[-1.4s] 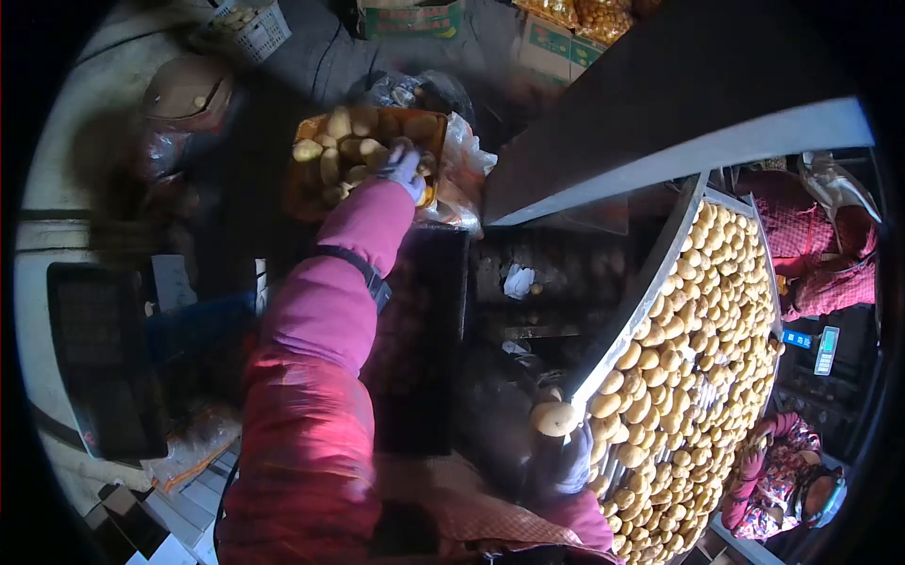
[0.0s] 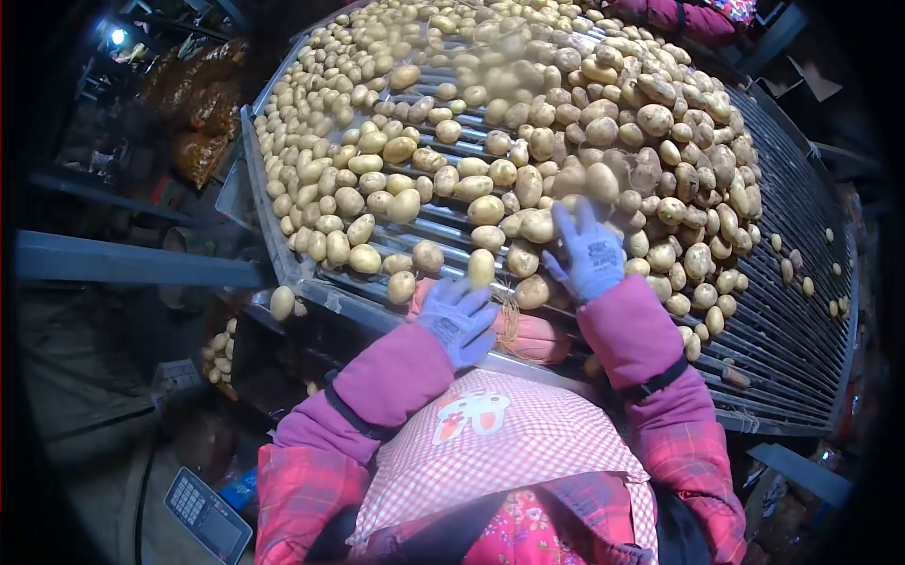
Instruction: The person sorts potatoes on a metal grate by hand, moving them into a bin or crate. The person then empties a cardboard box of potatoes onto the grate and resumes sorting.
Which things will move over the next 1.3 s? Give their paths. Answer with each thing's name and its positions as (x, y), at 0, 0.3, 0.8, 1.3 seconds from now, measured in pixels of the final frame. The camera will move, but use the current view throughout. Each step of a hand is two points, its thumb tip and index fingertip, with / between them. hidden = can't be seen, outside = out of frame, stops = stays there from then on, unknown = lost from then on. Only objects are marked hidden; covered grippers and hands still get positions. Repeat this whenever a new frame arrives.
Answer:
small oval yellow potato: (481, 267) (400, 288) hidden hidden
large pale yellow potato: (539, 225) (476, 207) hidden hidden
oblong yellow potato: (532, 292) (532, 292) (426, 268) (431, 274)
left hand: (491, 338)/(494, 308) (489, 339)/(490, 312) (431, 317)/(422, 290) (520, 370)/(509, 350)
right hand: (550, 258)/(559, 202) (484, 238)/(494, 182) (600, 255)/(616, 225) (517, 295)/(530, 250)

